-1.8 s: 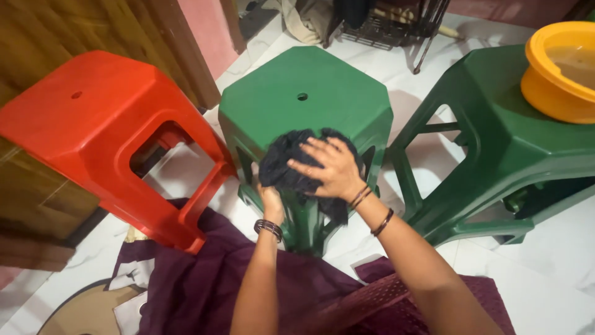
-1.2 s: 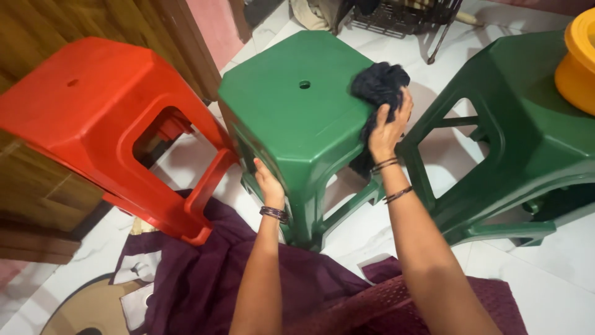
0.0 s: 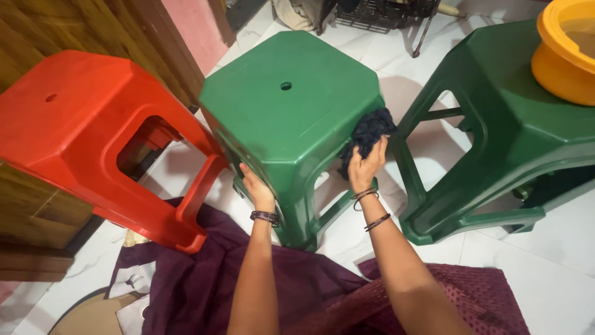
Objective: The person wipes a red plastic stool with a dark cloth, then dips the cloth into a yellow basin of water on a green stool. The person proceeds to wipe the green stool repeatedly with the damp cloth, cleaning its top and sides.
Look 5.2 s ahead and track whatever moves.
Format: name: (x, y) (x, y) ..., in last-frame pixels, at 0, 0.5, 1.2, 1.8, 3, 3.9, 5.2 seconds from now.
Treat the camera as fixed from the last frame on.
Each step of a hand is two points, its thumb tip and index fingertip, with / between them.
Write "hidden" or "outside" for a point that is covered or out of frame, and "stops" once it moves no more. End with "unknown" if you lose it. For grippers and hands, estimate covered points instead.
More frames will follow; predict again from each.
dark cloth: (369, 135) (320, 172) (370, 134) (308, 188) (365, 140) (346, 113) (323, 106)
green plastic stool: (291, 130) (289, 131) (287, 132) (285, 131) (289, 134) (290, 135) (279, 124)
left hand: (241, 167)/(257, 167) (239, 168)/(261, 167) (237, 169)/(261, 167) (235, 168)/(258, 166) (240, 172)/(255, 161) (242, 171)/(262, 168) (261, 103)/(224, 96)
right hand: (357, 146)/(376, 133) (314, 186)/(316, 178) (365, 143)/(368, 134) (310, 201)/(308, 196) (363, 147)/(365, 137) (338, 100)/(351, 80) (320, 119)/(327, 97)

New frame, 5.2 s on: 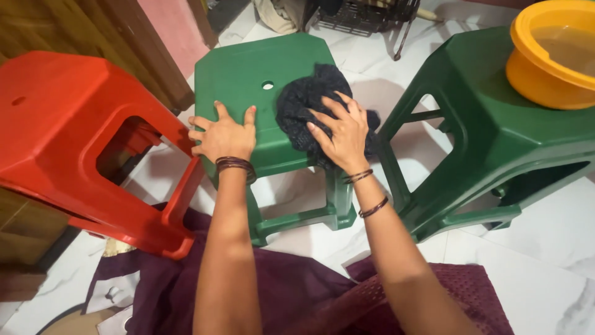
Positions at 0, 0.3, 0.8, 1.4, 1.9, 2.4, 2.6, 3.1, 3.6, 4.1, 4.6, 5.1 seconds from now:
dark cloth: (316, 112) (337, 123) (354, 168) (355, 130) (353, 123) (360, 144) (343, 162) (380, 58) (306, 178) (362, 118) (327, 140) (308, 195)
green plastic stool: (271, 130) (273, 132) (279, 129) (273, 132) (278, 132) (293, 132) (293, 128) (290, 116) (289, 124) stops
left hand: (252, 109)/(214, 102) (257, 111)/(218, 103) (258, 111)/(219, 102) (255, 115)/(216, 103) (253, 125)/(222, 115) (276, 139)/(229, 118) (253, 119)/(207, 88) (308, 99)/(285, 83) (287, 108)/(272, 100) (288, 112)/(273, 101) stops
right hand: (313, 125)/(320, 103) (322, 147)/(340, 127) (346, 168)/(347, 162) (359, 127)/(360, 113) (349, 102)/(345, 89) (364, 133)/(362, 125) (349, 140)/(344, 128) (410, 50)/(410, 51) (299, 179)/(303, 164) (372, 102)/(369, 93) (317, 148)/(324, 138) (291, 204)/(294, 189)

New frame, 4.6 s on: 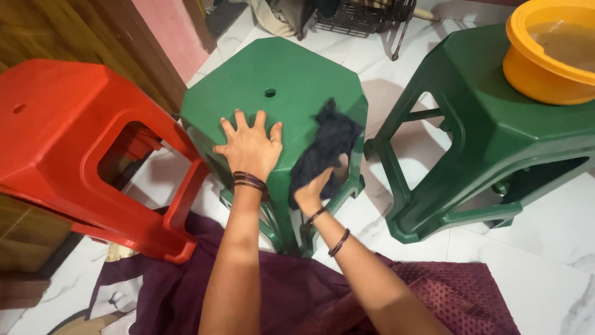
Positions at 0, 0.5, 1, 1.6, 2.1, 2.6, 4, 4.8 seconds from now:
dark cloth: (324, 151) (305, 207) (355, 111) (347, 164) (352, 142) (323, 176) (355, 145) (319, 179)
right hand: (313, 160)/(320, 148) (288, 217)/(290, 201) (352, 113)/(357, 99) (352, 149)/(353, 143) (349, 143)/(349, 132) (316, 179)/(315, 166) (358, 137)/(357, 129) (308, 186)/(307, 175)

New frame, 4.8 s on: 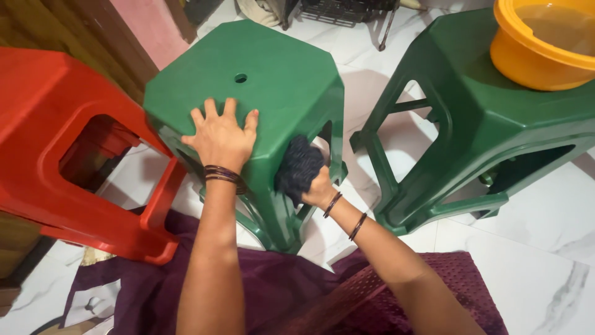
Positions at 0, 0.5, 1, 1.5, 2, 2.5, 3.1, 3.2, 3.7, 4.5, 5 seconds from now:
dark cloth: (299, 169) (319, 158) (335, 167) (340, 110) (352, 176) (353, 205) (368, 225) (379, 184) (303, 124) (292, 222) (331, 119)
green plastic stool: (251, 126) (254, 123) (254, 124) (250, 130) (264, 134) (252, 143) (252, 143) (252, 143) (263, 138) (251, 150) (253, 151)
left hand: (254, 114)/(233, 106) (258, 116)/(238, 106) (258, 117)/(237, 106) (254, 163)/(211, 164) (179, 143)/(178, 126) (345, 203)/(326, 171) (393, 187)/(375, 183) (342, 141)/(329, 144) (260, 117)/(253, 96) (284, 146)/(249, 113) (283, 157)/(254, 121)
right hand: (288, 176)/(286, 166) (310, 154)/(310, 145) (343, 153)/(343, 150) (324, 63)/(326, 58) (344, 151)/(350, 133) (351, 187)/(344, 186) (385, 194)/(380, 176) (390, 176)/(384, 160) (280, 149)/(286, 128) (282, 240)/(278, 220) (335, 110)/(341, 101)

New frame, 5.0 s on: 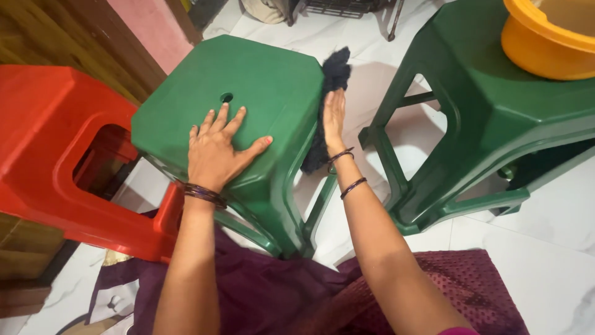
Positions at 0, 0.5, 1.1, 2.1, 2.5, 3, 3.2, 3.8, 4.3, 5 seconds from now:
dark cloth: (327, 107) (335, 113) (325, 103) (283, 187) (289, 179) (323, 134) (320, 136) (300, 170) (331, 138) (318, 132)
left hand: (270, 144)/(242, 110) (272, 140)/(241, 114) (244, 154)/(213, 126) (234, 128)/(214, 121) (237, 129)/(215, 122) stops
right hand: (330, 98)/(338, 88) (336, 87)/(343, 73) (331, 84)/(323, 65) (271, 218)/(256, 209) (294, 192)/(283, 193) (330, 134)/(319, 117) (322, 148)/(311, 129) (305, 171)/(295, 162) (341, 133)/(337, 114) (321, 143)/(315, 127)

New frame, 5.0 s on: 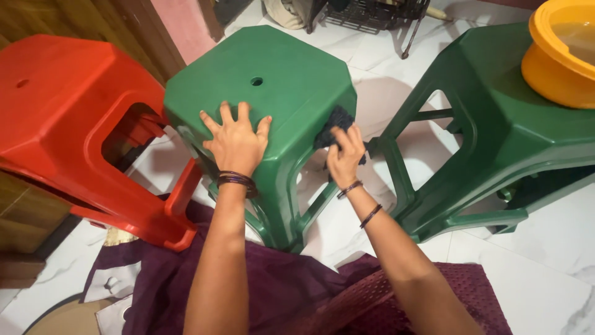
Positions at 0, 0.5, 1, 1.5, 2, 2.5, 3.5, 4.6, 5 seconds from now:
dark cloth: (337, 132) (303, 169) (317, 193) (356, 183) (393, 178) (346, 148) (322, 172) (351, 153) (343, 156)
left hand: (268, 119)/(245, 107) (267, 118)/(245, 107) (295, 129)/(276, 116) (351, 135)/(339, 138) (340, 145)/(331, 145) (282, 119)/(266, 101) stops
right hand: (338, 143)/(335, 127) (304, 187)/(296, 174) (322, 183)/(316, 171) (369, 185)/(361, 170) (390, 154)/(380, 136) (346, 137)/(348, 129) (312, 180)/(309, 176) (354, 132)/(355, 122) (345, 136)/(347, 125)

